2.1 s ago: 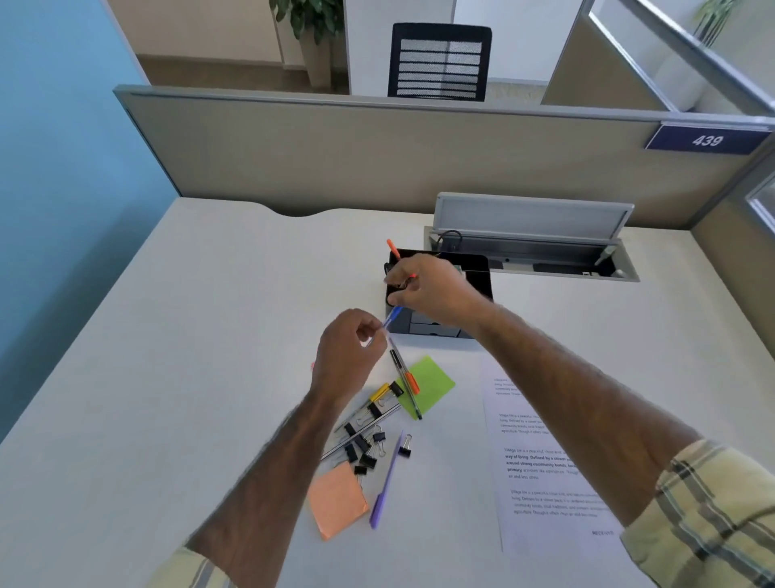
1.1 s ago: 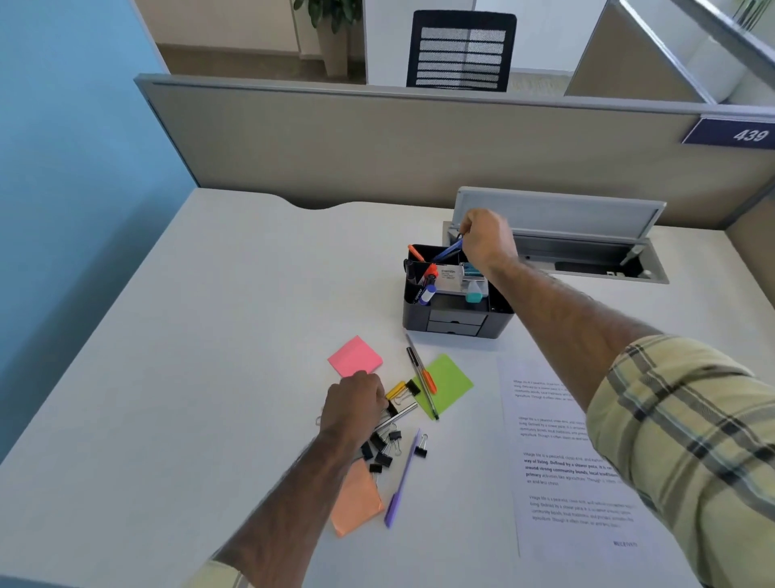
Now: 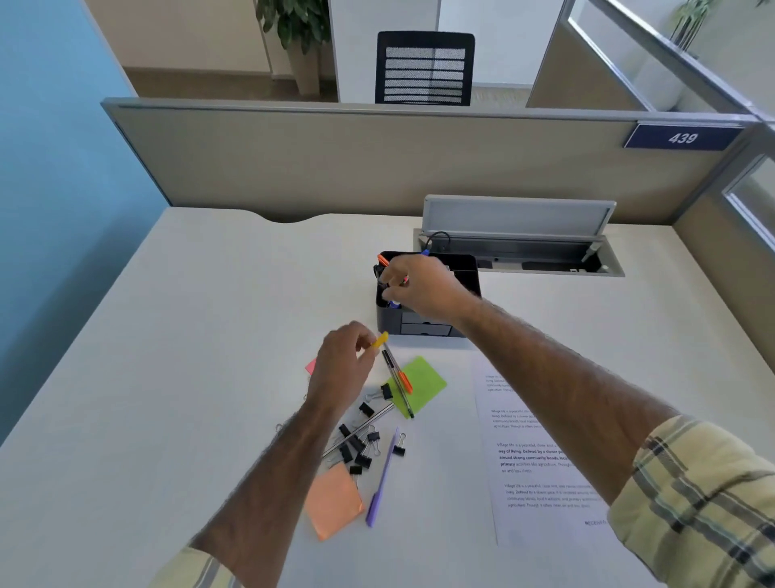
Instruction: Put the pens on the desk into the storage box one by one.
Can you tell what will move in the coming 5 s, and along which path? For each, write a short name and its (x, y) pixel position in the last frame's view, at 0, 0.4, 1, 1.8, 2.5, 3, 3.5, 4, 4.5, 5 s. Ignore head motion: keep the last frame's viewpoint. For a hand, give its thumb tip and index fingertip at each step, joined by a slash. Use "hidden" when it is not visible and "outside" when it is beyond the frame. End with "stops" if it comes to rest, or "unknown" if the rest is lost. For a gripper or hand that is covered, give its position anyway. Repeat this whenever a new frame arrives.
yellow-capped pen: (375, 346) (383, 285) (417, 251) (423, 262) stops
purple pen: (381, 480) (381, 480) (381, 480) hidden hidden (377, 482) (379, 326) (419, 253) (428, 258) (428, 258)
left hand: (377, 348)/(373, 346) (385, 291)/(379, 284) (370, 405)/(366, 412) (398, 417)/(388, 418) (394, 424)/(390, 420) (390, 427)/(383, 433) (358, 322)/(364, 328) (368, 363)/(372, 368) (371, 360)/(387, 346) (368, 360)/(376, 358)
right hand: (387, 290)/(385, 283) (393, 279)/(387, 275) (445, 235)/(426, 234) (441, 255)/(432, 259) (423, 385)/(414, 392) (412, 386)/(408, 392) (405, 325)/(402, 324) (448, 239)/(428, 235) (421, 293)/(412, 291) (400, 362)/(393, 359)

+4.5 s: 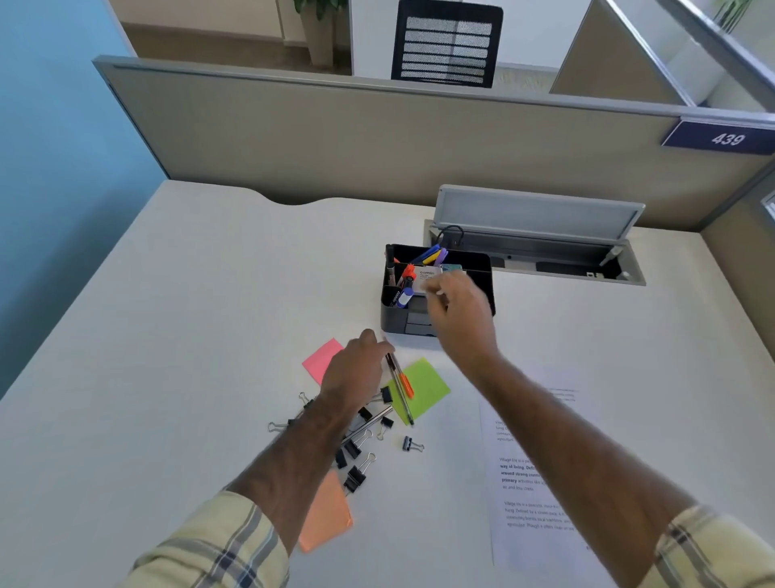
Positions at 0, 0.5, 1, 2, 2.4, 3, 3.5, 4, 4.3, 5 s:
black pen: (400, 389) (391, 381) (391, 340) (435, 248) hidden hidden hidden hidden hidden hidden
orange-capped pen: (401, 373) (401, 373) (372, 334) (410, 364) (402, 342) (430, 258) (426, 250) (429, 257) stops
left hand: (372, 361)/(390, 347) (369, 360)/(378, 358) (379, 329)/(380, 334) (388, 357)/(392, 355) (387, 350)/(389, 349) (379, 302)/(384, 290) (348, 378)/(352, 374) (368, 413)/(361, 411) (363, 414)/(356, 410) (353, 423)/(358, 416)
right hand: (432, 296)/(422, 293) (403, 366)/(396, 361) (398, 331)/(396, 326) (455, 241)/(442, 234) (442, 253)/(433, 250) (446, 241)/(438, 235) (458, 235)/(434, 226) (462, 230)/(450, 218) (470, 253)/(458, 253) (451, 296)/(442, 301)

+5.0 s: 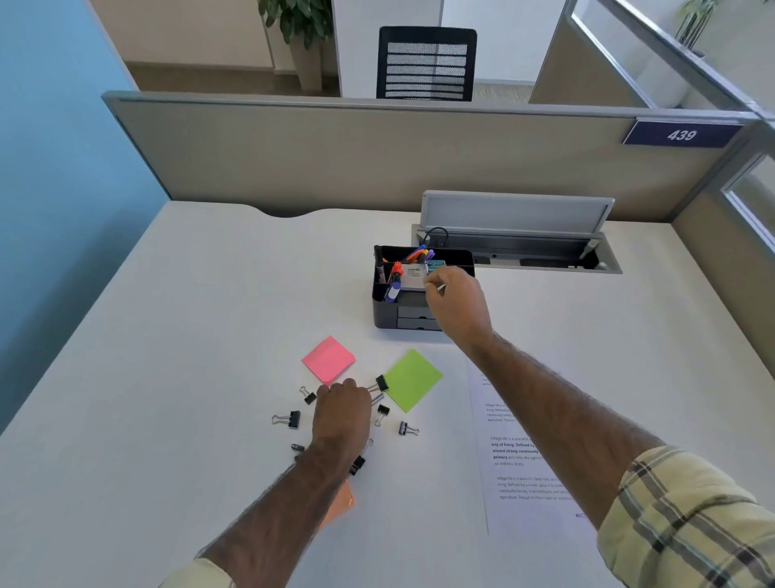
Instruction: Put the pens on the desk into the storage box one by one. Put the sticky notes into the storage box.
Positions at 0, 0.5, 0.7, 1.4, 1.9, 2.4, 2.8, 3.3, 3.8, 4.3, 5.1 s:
silver pen: (374, 400) (389, 306) (411, 269) (466, 247) (470, 255) (473, 262) stops
green sticky notes: (412, 379) (412, 379) (412, 379) (412, 379) (417, 377) (415, 379) (416, 366) (471, 271) (469, 281) (454, 287) (454, 287)
pink sticky notes: (328, 360) (328, 360) (328, 360) (328, 360) (328, 360) (328, 360) (328, 360) (348, 346) (334, 348) (339, 349) (465, 277)
left hand: (351, 411)/(356, 405) (392, 322)/(384, 322) (403, 279)/(399, 278) (369, 345)/(369, 333) (412, 373)/(392, 359) (403, 367)/(397, 354) (410, 358)/(407, 353) (347, 339)/(343, 340) (347, 362)/(317, 352) (343, 360)/(328, 353) (406, 337)/(394, 304)
right hand: (434, 286)/(426, 291) (394, 306)/(392, 303) (419, 266)/(414, 263) (489, 241)/(475, 231) (477, 253)/(465, 246) (432, 377)/(434, 357) (429, 356)/(433, 342) (489, 268)/(490, 267) (484, 278)/(483, 272) (479, 272)/(473, 275) (477, 281)/(471, 282)

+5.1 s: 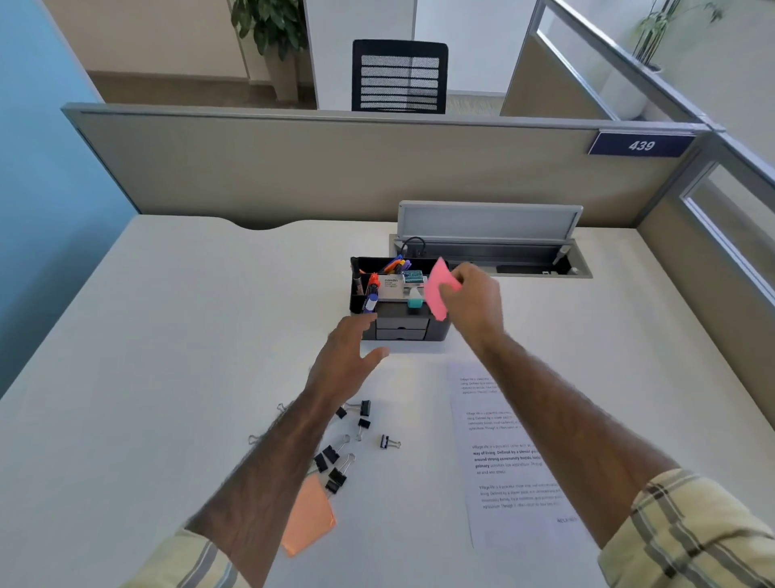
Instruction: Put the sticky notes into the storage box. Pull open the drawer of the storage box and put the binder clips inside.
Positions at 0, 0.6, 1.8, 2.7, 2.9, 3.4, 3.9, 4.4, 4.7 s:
orange sticky notes: (309, 515) (309, 515) (309, 474) (454, 283) (455, 290) (440, 293) (441, 300) stops
left hand: (385, 350)/(372, 317) (309, 442)/(303, 435) (300, 459)/(291, 456) (349, 319)/(344, 297) (344, 328)/(340, 306) (351, 334)/(348, 309) (352, 335)/(353, 307) (350, 343)/(353, 310) (351, 345)/(353, 310)
right hand: (453, 291)/(447, 292) (449, 282)/(453, 304) (377, 361)/(381, 368) (465, 276)/(464, 276) (464, 274)/(462, 273) (446, 279)/(448, 282) (416, 345)/(414, 339) (394, 339)/(394, 333) (392, 340)/(392, 332)

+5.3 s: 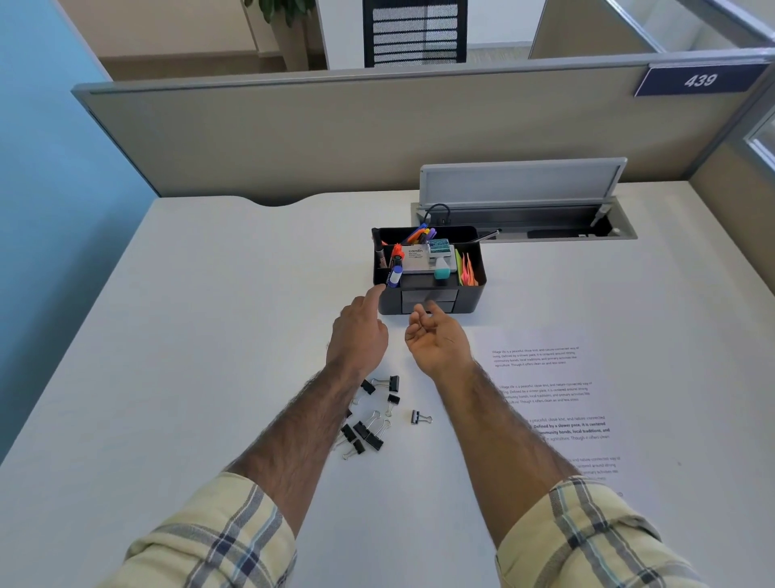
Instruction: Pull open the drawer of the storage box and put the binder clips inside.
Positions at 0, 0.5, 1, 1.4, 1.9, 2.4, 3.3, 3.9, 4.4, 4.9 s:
storage box drawer: (429, 296) (428, 298) (428, 299) (428, 305) (429, 309) (432, 312) (424, 310) stops
black binder clip: (417, 417) (417, 417) (417, 417) (417, 417) (417, 417) (417, 417) (421, 405) (428, 306) (424, 309) (420, 311)
left hand: (377, 321)/(377, 284) (379, 325)/(378, 285) (378, 325)/(379, 284) (381, 321)/(383, 295) (402, 325)/(394, 298) (406, 334)/(396, 308) (388, 462)/(358, 438) (377, 455)/(373, 446) (381, 466)/(365, 455) (383, 448)/(379, 434)
right hand: (417, 327)/(424, 307) (419, 328)/(426, 309) (411, 327)/(424, 307) (431, 342)/(432, 331) (452, 340)/(461, 314) (452, 345)/(462, 318) (427, 408)/(425, 403) (430, 307)/(430, 299) (402, 338)/(397, 335) (403, 405)/(397, 396)

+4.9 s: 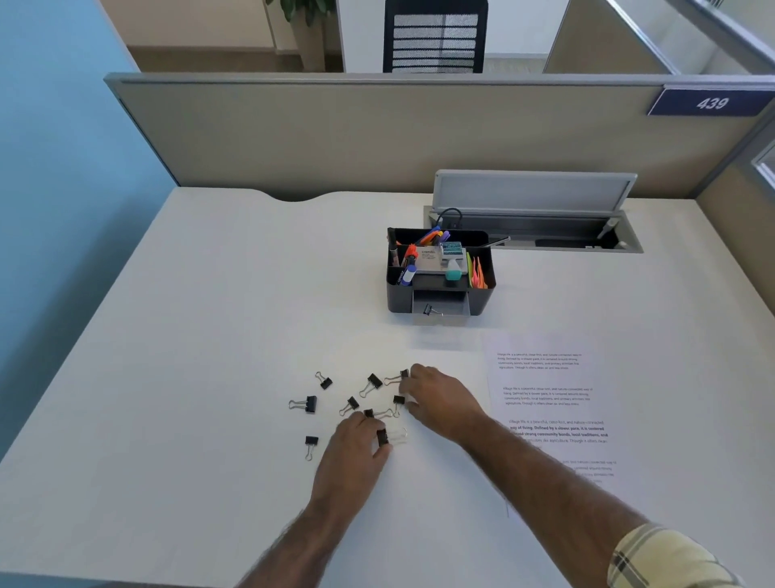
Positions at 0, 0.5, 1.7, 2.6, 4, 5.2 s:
black binder clip: (384, 436) (426, 308) hidden hidden hidden hidden
black binder clip: (374, 382) (374, 382) (374, 382) hidden (371, 383) (459, 296)
left hand: (389, 439)/(385, 426) (427, 316)/(422, 304) (384, 412)/(371, 397) (393, 381)/(389, 373) (298, 388)/(307, 374) (328, 386)/(333, 383)
right hand: (409, 399)/(403, 391) (416, 404)/(409, 405) (422, 338)/(415, 328) (448, 301)/(446, 286) (389, 388)/(373, 379) (462, 295)/(461, 285)

